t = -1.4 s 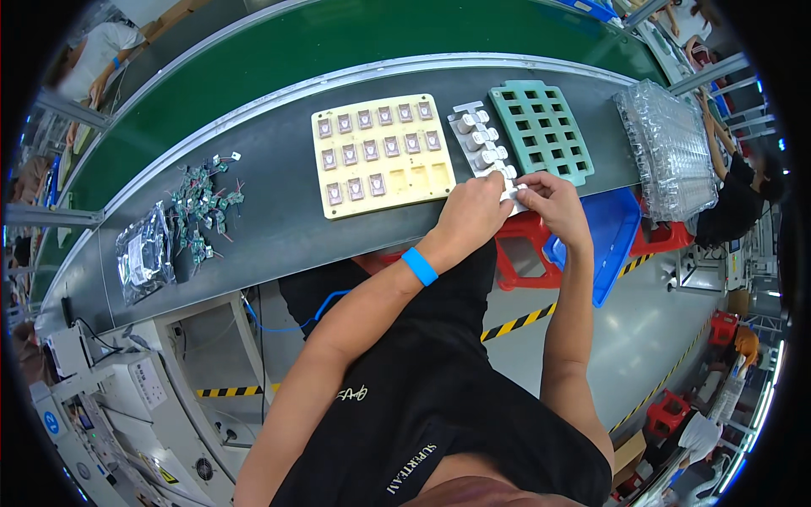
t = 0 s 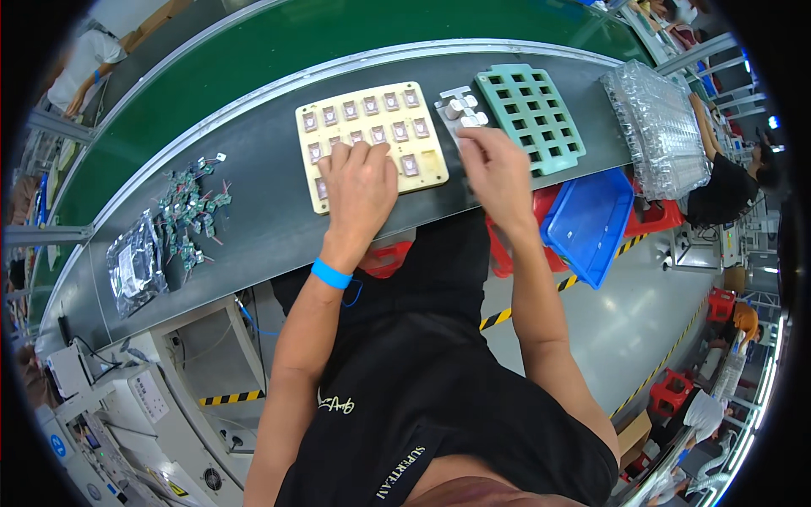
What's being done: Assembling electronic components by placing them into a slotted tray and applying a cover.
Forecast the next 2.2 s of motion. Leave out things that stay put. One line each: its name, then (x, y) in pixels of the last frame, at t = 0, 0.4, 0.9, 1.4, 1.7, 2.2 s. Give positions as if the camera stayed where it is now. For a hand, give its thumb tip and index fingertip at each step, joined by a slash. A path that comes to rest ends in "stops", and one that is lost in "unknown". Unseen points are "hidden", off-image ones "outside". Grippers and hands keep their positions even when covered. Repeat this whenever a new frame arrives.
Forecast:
small white plastic housing: hidden (495, 153) (438, 159) stops
left hand: (387, 161)/(386, 156) (387, 182)/(384, 160) (304, 195)/(298, 176) stops
right hand: (467, 143)/(464, 135) (501, 153)/(501, 150) (439, 154)/(439, 144) (435, 148)/(437, 144) (494, 125)/(498, 122) (532, 121)/(545, 119)

